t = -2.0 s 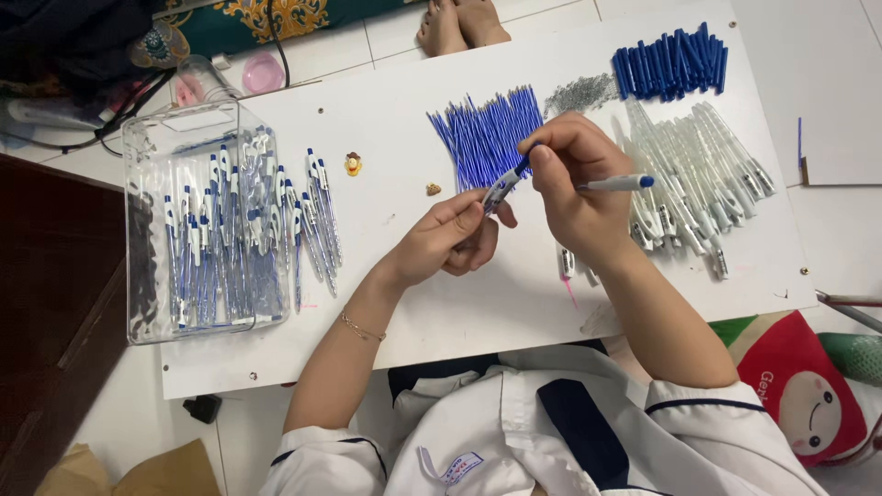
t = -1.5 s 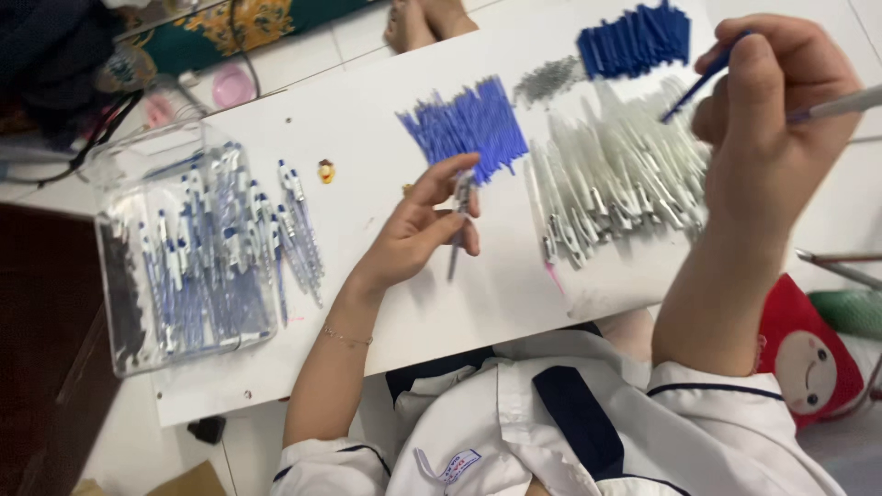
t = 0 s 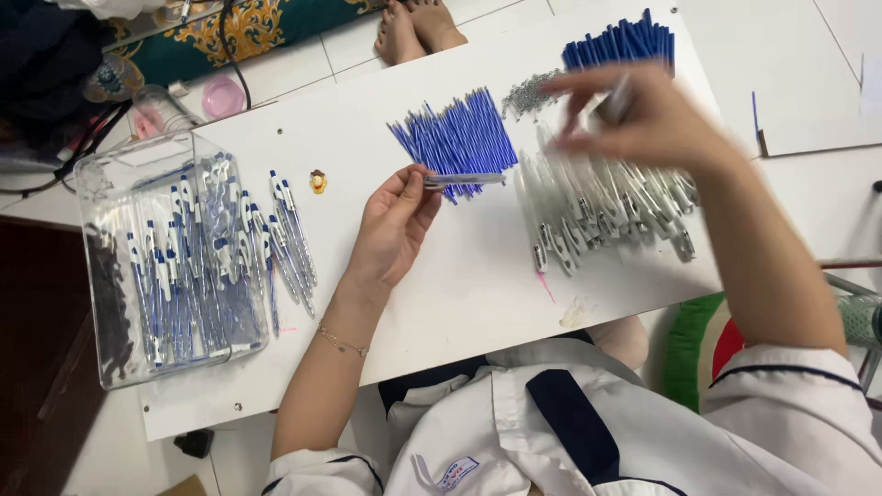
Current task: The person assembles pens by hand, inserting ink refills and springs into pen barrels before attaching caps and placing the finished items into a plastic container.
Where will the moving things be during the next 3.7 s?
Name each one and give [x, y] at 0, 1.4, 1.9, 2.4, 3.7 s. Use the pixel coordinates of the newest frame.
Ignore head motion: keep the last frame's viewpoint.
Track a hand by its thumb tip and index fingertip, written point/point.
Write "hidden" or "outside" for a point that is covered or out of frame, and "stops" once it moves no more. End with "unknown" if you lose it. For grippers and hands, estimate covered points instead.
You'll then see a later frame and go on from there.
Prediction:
blue and white click pen: [616, 99] [517, 49] [514, 54] [622, 152] [506, 238]
clear pen barrel with white clip: [462, 179] [584, 117] [571, 119] hidden hidden
clear pen barrel with white clip: [299, 231] [299, 231] [299, 231] [286, 196] [412, 184]
left hand: [417, 177]/[425, 171] [424, 189]/[418, 200] [428, 167]/[408, 187] [309, 238]/[289, 206] [416, 194]/[444, 184]
right hand: [555, 145]/[531, 99] [511, 79]/[548, 95] [523, 66]/[544, 88] [622, 162]/[649, 149] [444, 211]/[450, 208]

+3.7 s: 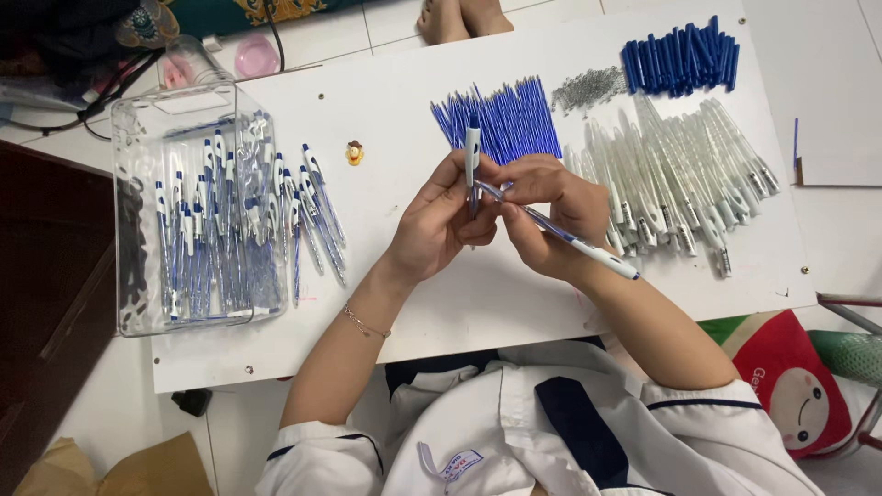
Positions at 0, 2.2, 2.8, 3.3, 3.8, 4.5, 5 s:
blue and white click pen: [562, 236] hidden [689, 47] [613, 85] [572, 52] [788, 4] [717, 145]
clear pen barrel with white clip: [471, 168] [513, 200] [597, 74] [609, 43] [629, 108] [795, 93] hidden
clear pen barrel with white clip: [324, 196] [324, 196] [324, 196] [324, 196] [324, 196] [324, 196] [319, 167]
blue ink refill: hidden [510, 204] [521, 172] [524, 152] hidden hidden hidden
left hand: [467, 179]/[499, 172] [480, 166]/[490, 157] [502, 190]/[520, 182] [502, 186]/[516, 179] [457, 171]/[448, 184] [464, 160]/[446, 167] [357, 192]/[329, 183]

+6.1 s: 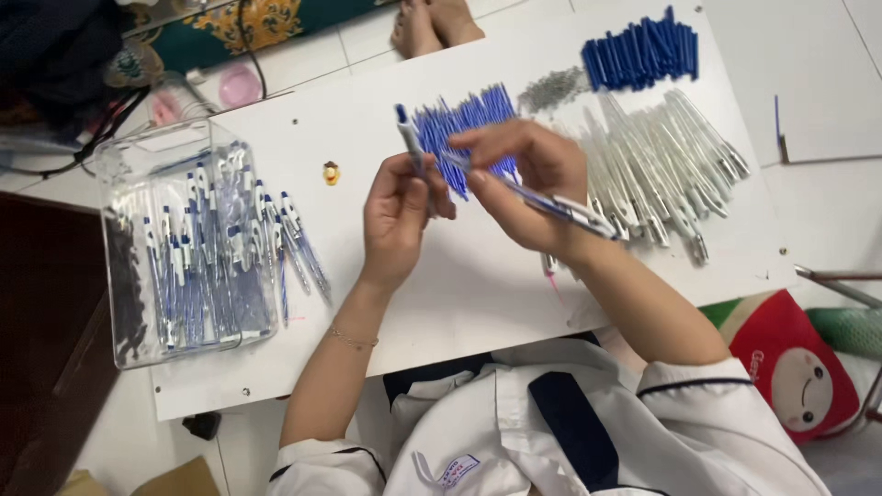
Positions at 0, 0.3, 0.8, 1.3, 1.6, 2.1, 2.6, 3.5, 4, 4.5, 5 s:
blue and white click pen: [535, 198] [517, 219] [504, 230] [586, 163] [791, 64] [679, 4] [679, 16] [678, 50] [530, 110] [536, 63] [591, 75]
clear pen barrel with white clip: [416, 157] [434, 163] [441, 162] [472, 185] [475, 179] [466, 176] [459, 214] [553, 66] [527, 81] [595, 116] hidden
dark blue pen plunger: [401, 113] [429, 123] [442, 121] [498, 147] [650, 43] hidden hidden hidden hidden hidden hidden
blue ink refill: hidden hidden hidden hidden hidden hidden [459, 234] [480, 146] [475, 149] hidden hidden
left hand: [418, 181]/[429, 162] [446, 187]/[441, 170] [450, 186]/[442, 175] [470, 200]/[466, 191] [471, 199]/[478, 168] [462, 188]/[473, 153] [457, 182]/[458, 169] [460, 181]/[480, 176] [457, 179]/[474, 175] [425, 177]/[424, 198] [444, 175]/[421, 193]
right hand: [468, 169]/[475, 162] [454, 191]/[470, 186] [457, 182]/[470, 194] [508, 125]/[504, 130] [699, 17]/[676, 41] [662, 26]/[670, 34] [621, 27]/[618, 23] [608, 5]/[587, 26] [488, 110]/[497, 117] [550, 84]/[577, 82] [598, 111]/[607, 101]

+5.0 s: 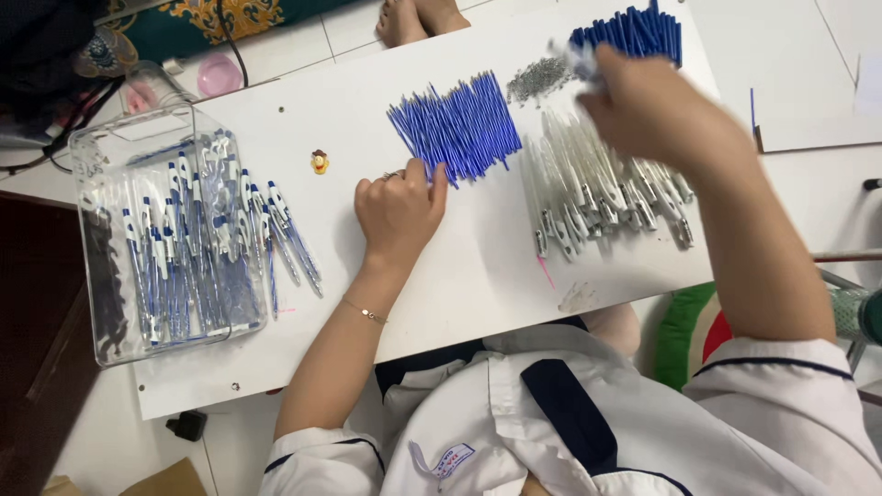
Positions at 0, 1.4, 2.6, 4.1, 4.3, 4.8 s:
blue and white click pen: [584, 63] [542, 146] [506, 217] [541, 160] [600, 132] [721, 16]
clear pen barrel with white clip: [294, 231] [320, 141] [430, 173] [446, 197] [451, 193] [456, 200]
dark blue pen plunger: hidden hidden [436, 126] [470, 160] [508, 118] hidden
left hand: [439, 165]/[415, 184] [331, 166]/[317, 144] [433, 185]/[443, 159] [445, 188]/[472, 180] [448, 193]/[474, 163] [453, 183]/[481, 160]
right hand: [591, 98]/[599, 90] [534, 117]/[461, 148] [440, 182]/[451, 189] [466, 130]/[473, 144] [538, 78]/[532, 98] outside

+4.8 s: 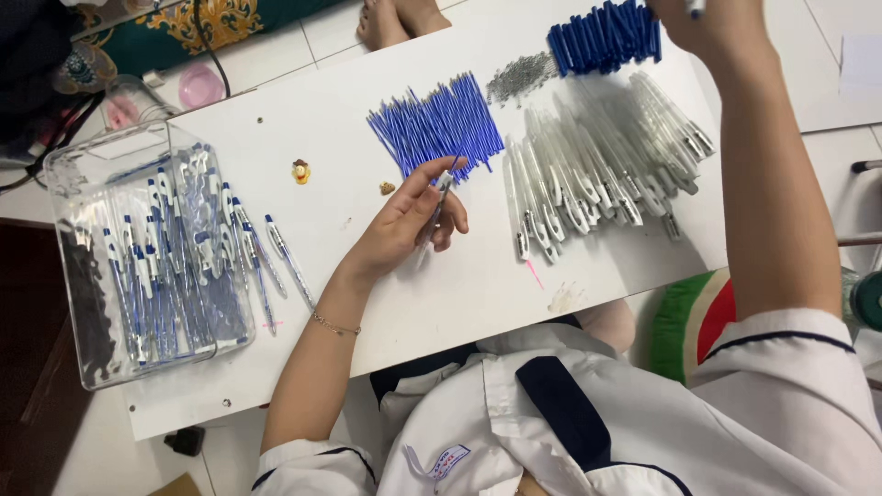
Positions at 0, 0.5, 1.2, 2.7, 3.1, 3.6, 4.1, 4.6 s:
blue and white click pen: [696, 7] [667, 12] [513, 222] [541, 41] [513, 67] [519, 198] [522, 195] [479, 193]
clear pen barrel with white clip: [437, 207] [425, 210] [430, 155] [498, 23] [492, 50] hidden hidden hidden
clear pen barrel with white clip: [291, 262] [291, 262] [291, 262] [291, 262] [291, 262] [291, 262] [264, 227] [252, 178]
blue ink refill: hidden hidden [358, 187] [347, 174] [359, 165] [351, 168] stops
left hand: [434, 188]/[463, 163] [419, 185]/[431, 156] [378, 159]/[375, 145] [400, 169]/[396, 189] [397, 162]/[391, 193] [378, 175]/[359, 171] [309, 247]/[287, 230] [285, 196]/[291, 185]
right hand: outside [605, 17]/[608, 2] [464, 215]/[442, 161] [494, 64]/[500, 49] [497, 77]/[501, 61] [528, 170]/[528, 145] [531, 181]/[538, 154] [422, 188]/[404, 179]

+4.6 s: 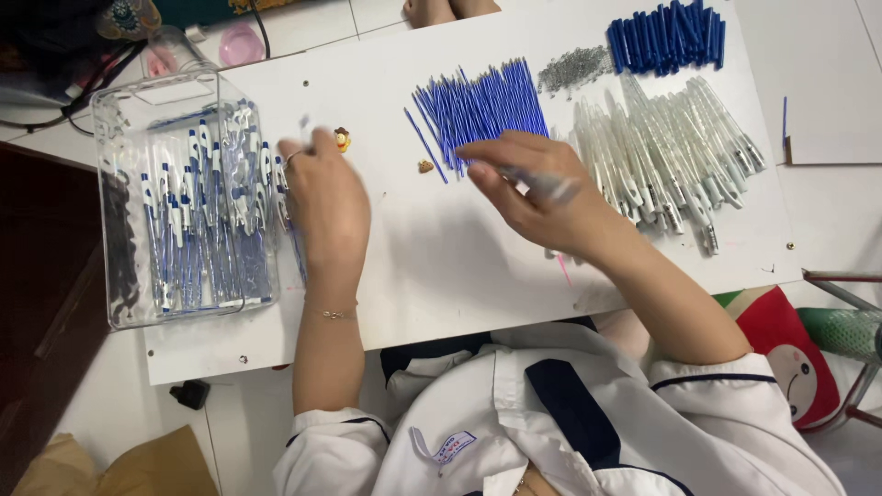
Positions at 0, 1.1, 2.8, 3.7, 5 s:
blue and white click pen: [535, 180] [535, 229] hidden [807, 85] [562, 24]
clear pen barrel with white clip: [303, 138] [467, 172] [505, 159] [631, 63] [614, 104]
blue ink refill: hidden hidden [504, 161] [520, 148] [429, 144]
left hand: [327, 162]/[333, 152] [460, 159]/[472, 146] [461, 152]/[469, 143] [491, 176]/[509, 176] [440, 147]/[415, 158]
right hand: [477, 169]/[458, 158] [468, 185]/[480, 188] [628, 27]/[625, 4] outside/[663, 28] [582, 50]/[595, 50]

